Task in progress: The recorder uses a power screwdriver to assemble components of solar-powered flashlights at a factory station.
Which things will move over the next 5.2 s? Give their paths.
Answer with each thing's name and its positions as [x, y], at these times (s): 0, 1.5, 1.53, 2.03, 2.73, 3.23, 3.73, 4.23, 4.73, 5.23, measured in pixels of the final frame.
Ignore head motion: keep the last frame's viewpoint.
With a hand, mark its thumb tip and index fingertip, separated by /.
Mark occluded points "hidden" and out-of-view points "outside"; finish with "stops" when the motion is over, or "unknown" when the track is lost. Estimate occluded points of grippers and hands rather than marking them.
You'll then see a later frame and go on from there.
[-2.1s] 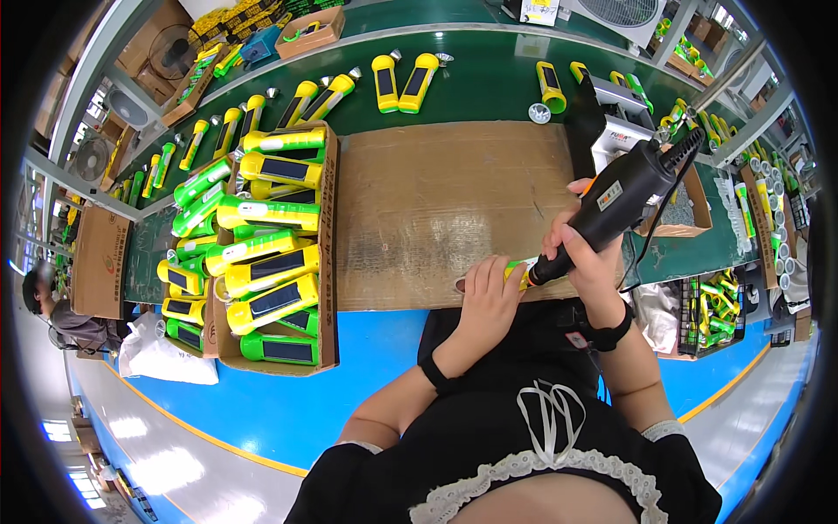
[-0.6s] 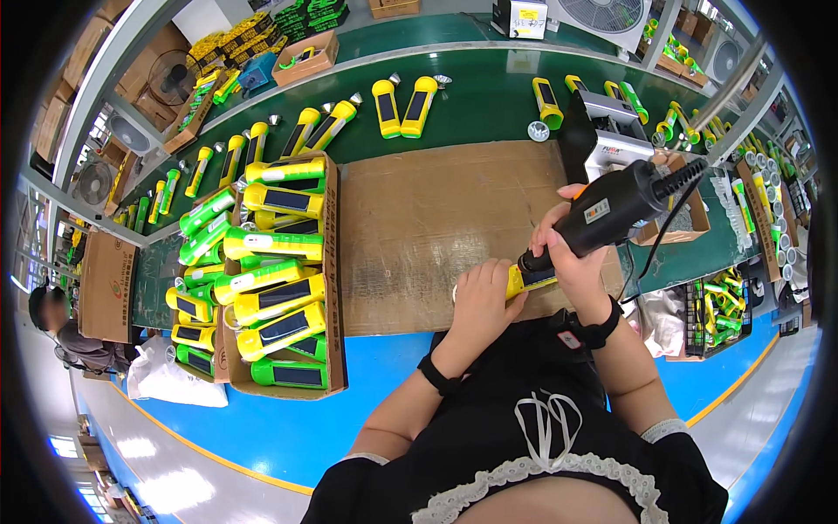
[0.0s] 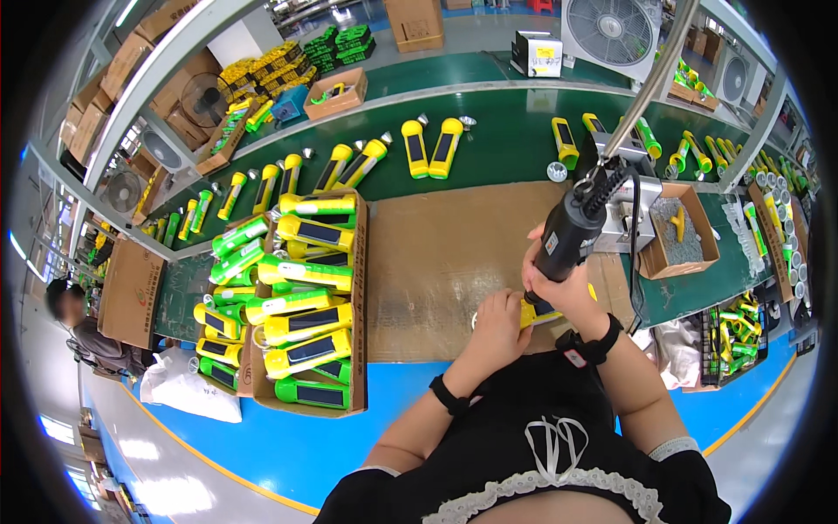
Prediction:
black power screwdriver: [571, 233] [698, 273] [703, 267] [683, 187] [677, 286] [661, 279] [670, 267] [688, 190] [687, 250] [661, 246]
yellow and green solar flashlight: [540, 309] [541, 141] stops
yellow and green solar flashlight: [445, 148] [488, 249] [489, 253] [546, 300] [554, 287] [548, 290] [544, 291] [548, 292] stops
yellow and green solar flashlight: [415, 148] [436, 247] [435, 252] [429, 266] stops
left hand: [529, 326]/[520, 294] [470, 283]/[438, 273] [469, 288]/[438, 275] [491, 343]/[510, 314] [569, 310]/[554, 287] [573, 316]/[556, 290] [573, 309]/[562, 280] [579, 307]/[575, 281] stops
right hand: [525, 270]/[531, 234] [664, 268]/[688, 241] [668, 257]/[692, 230] [651, 193]/[667, 173] [629, 282]/[653, 246] [619, 282]/[639, 251] [630, 266]/[655, 230] [662, 184]/[682, 161] [646, 247]/[666, 212] [619, 252]/[639, 218]

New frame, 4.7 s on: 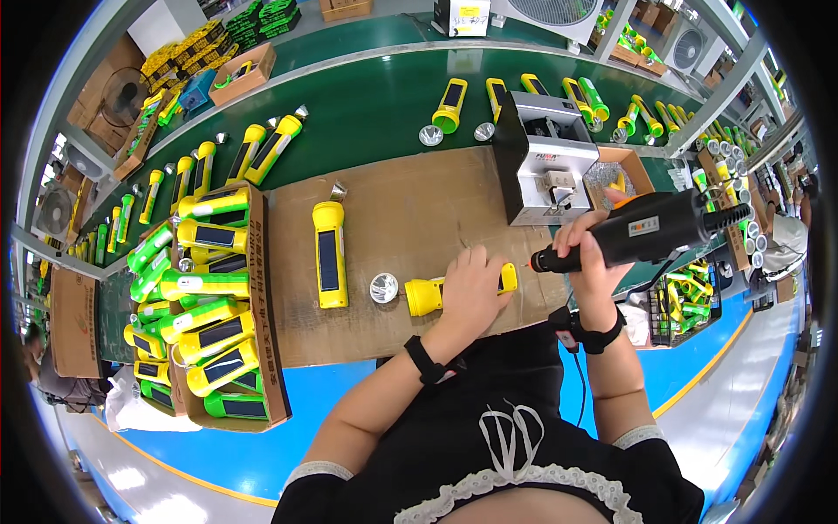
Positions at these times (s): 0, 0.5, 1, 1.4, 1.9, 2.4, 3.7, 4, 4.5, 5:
black power screwdriver: [635, 233] [602, 226] [566, 210] [606, 214] [624, 147] [580, 267] [545, 263] [672, 202] [627, 145] [556, 244]
yellow and green solar flashlight: [460, 288] [461, 287] [463, 284] [464, 283] [469, 289] [445, 288] [440, 288] [460, 284] [463, 287] [441, 293]
left hand: [509, 292]/[505, 265] [509, 292]/[505, 263] [512, 287]/[499, 261] [507, 287]/[499, 262] [496, 290]/[487, 255] [449, 300]/[440, 271] [451, 300]/[439, 272] [444, 301]/[435, 270] [438, 306]/[430, 275] [443, 306]/[430, 276]
right hand: [582, 230]/[609, 185] [548, 233]/[574, 192] [519, 233]/[532, 197] [558, 216]/[586, 180] [586, 150]/[604, 139] [512, 268]/[545, 220] [476, 274]/[514, 222] [633, 177]/[665, 154] [590, 158]/[608, 123] [488, 262]/[514, 203]

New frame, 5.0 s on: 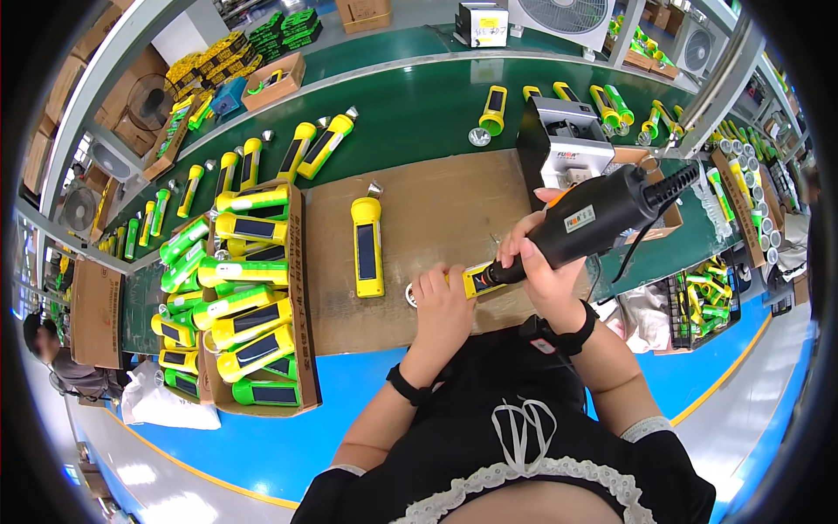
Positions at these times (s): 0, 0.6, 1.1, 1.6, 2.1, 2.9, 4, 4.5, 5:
black power screwdriver: [579, 225] [556, 223] [546, 224] [506, 211] [644, 220] [667, 273] [657, 221] [633, 248] [609, 242]
yellow and green solar flashlight: [474, 280] [475, 283] [472, 284] [480, 272] [480, 259] [472, 115] stops
yellow and green solar flashlight: [367, 248] [367, 248] [367, 248] [367, 248] [367, 248] [367, 248] [488, 253] stops
left hand: [474, 297]/[462, 267] [475, 301]/[466, 271] [475, 298]/[464, 270] [468, 291]/[457, 251] [459, 290]/[446, 267] [446, 212]/[420, 202] [516, 271]/[505, 243] [517, 268]/[510, 245] [524, 271]/[515, 242]
right hand: [519, 242]/[540, 190] [500, 242]/[520, 195] [491, 242]/[508, 196] [455, 244]/[464, 212] [577, 231]/[605, 178] [628, 274]/[653, 246] [612, 214]/[634, 186] [588, 238]/[621, 208] [557, 238]/[585, 212]

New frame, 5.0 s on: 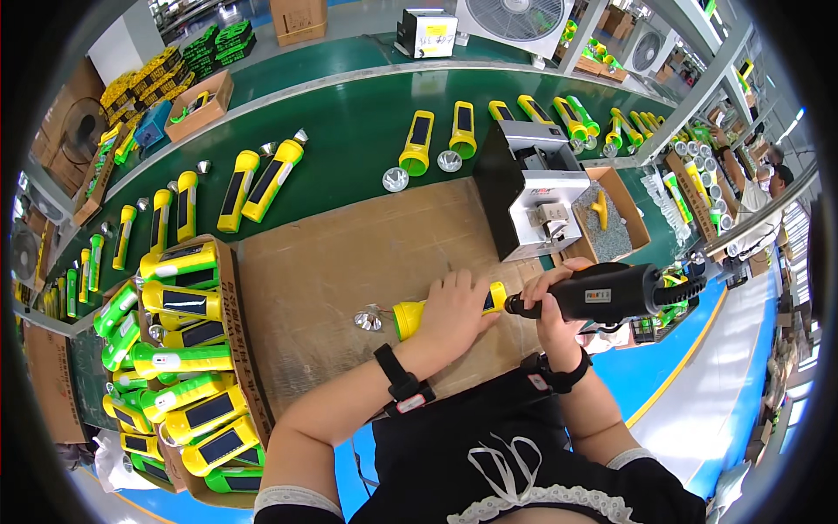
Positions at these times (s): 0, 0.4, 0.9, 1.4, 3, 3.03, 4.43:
black power screwdriver: [597, 293] [674, 260] [639, 188] [632, 308] [676, 246] [673, 240] [568, 358]
yellow and green solar flashlight: [449, 309] [448, 335] [457, 345] [456, 345] [460, 343] [460, 344] [448, 345]
left hand: [493, 317]/[481, 287] [490, 341]/[484, 317] [501, 350]/[495, 327] [497, 351]/[495, 326] [502, 344]/[497, 318] [500, 343]/[496, 317] [451, 357]/[439, 329]
right hand: [539, 294]/[568, 260] [635, 241]/[665, 215] [600, 193]/[622, 162] [580, 306]/[608, 260] [634, 233]/[660, 200] [631, 219]/[662, 190] [492, 364]/[535, 308]

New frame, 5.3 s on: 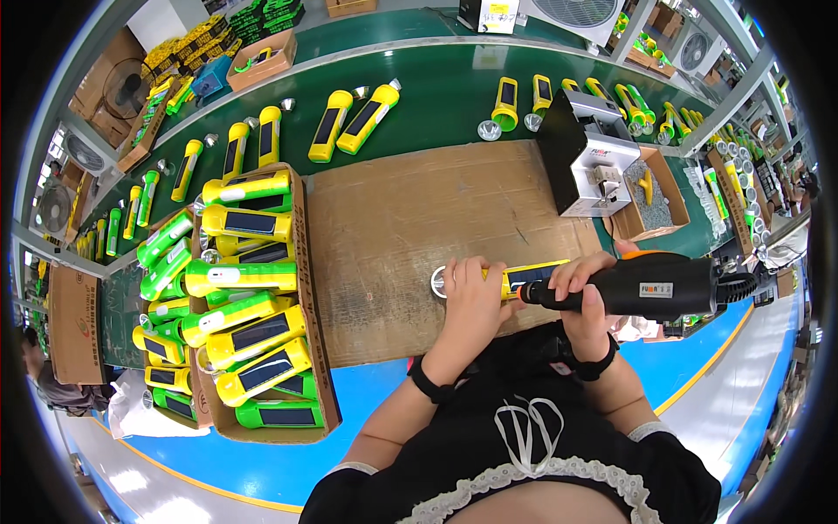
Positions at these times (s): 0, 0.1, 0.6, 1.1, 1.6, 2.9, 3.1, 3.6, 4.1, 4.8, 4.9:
black power screwdriver: [639, 288] [639, 285] [604, 287] [651, 248] [684, 167] [619, 231] [617, 232] [574, 220] [639, 216] [683, 283] [685, 287]
yellow and green solar flashlight: [515, 280] [515, 280] [513, 280] [515, 285] [532, 280] [513, 285] [513, 286] [517, 281] [518, 279] [450, 95] [450, 95]
yellow and green solar flashlight: [368, 118] [368, 118] [368, 118] [368, 118] [368, 118] [368, 118] [368, 118] [368, 118] [368, 118] [387, 113] [386, 114]
yellow and green solar flashlight: [330, 126] [330, 126] [330, 126] [330, 126] [330, 126] [330, 126] [330, 126] [330, 126] [330, 126] [330, 126] [359, 113]
left hand: [514, 300]/[503, 267] [514, 302]/[504, 268] [509, 295]/[506, 267] [501, 300]/[500, 269] [492, 304]/[493, 270] [502, 300]/[495, 268] [501, 302]/[497, 267] [482, 303]/[488, 263] [484, 300]/[482, 262] [391, 120]/[366, 111] [381, 135]/[348, 126]
right hand: [583, 288]/[619, 236] [582, 285]/[617, 236] [531, 292]/[564, 244] [594, 258]/[622, 203] [655, 156]/[674, 138] [560, 248]/[586, 197] [558, 249]/[584, 199] [518, 253]/[530, 211] [589, 235]/[607, 185] [644, 283]/[668, 256] [647, 286]/[670, 260]

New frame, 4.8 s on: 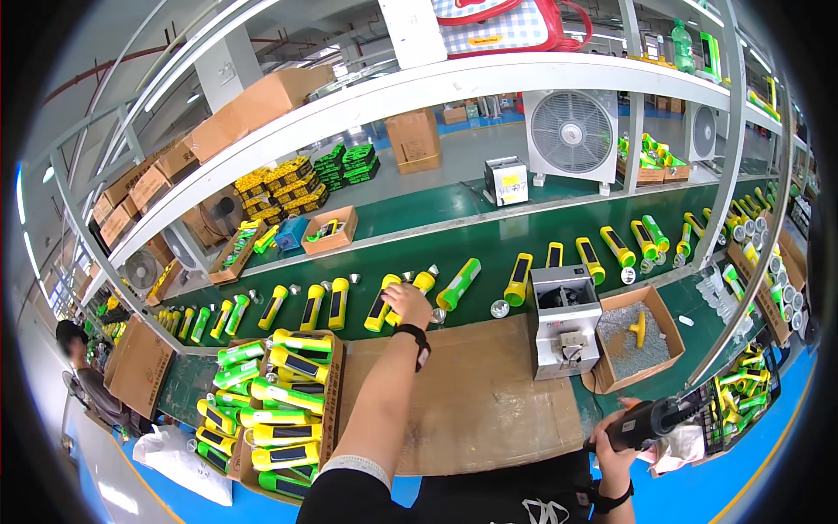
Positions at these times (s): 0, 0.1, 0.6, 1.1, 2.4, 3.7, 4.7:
black power screwdriver: [644, 424] [648, 427] [637, 380] [618, 313] [584, 400] [613, 310] [567, 383]
yellow and green solar flashlight: [412, 296] [413, 296] [442, 366] [436, 407] [475, 428] [467, 446] [467, 444]
yellow and green solar flashlight: [381, 303] [385, 300] [409, 365] [393, 407] stops
left hand: [420, 299]/[401, 291] [413, 310]/[389, 301] [437, 392]/[408, 382] [413, 444]/[430, 424] [530, 434]/[516, 413] [529, 443]/[525, 421] [530, 444]/[522, 423]
right hand: [595, 431]/[627, 402] [601, 433]/[633, 404] [595, 385]/[620, 354] [581, 326]/[602, 300] [541, 409]/[563, 379] [585, 323]/[602, 292] [533, 402]/[545, 372]

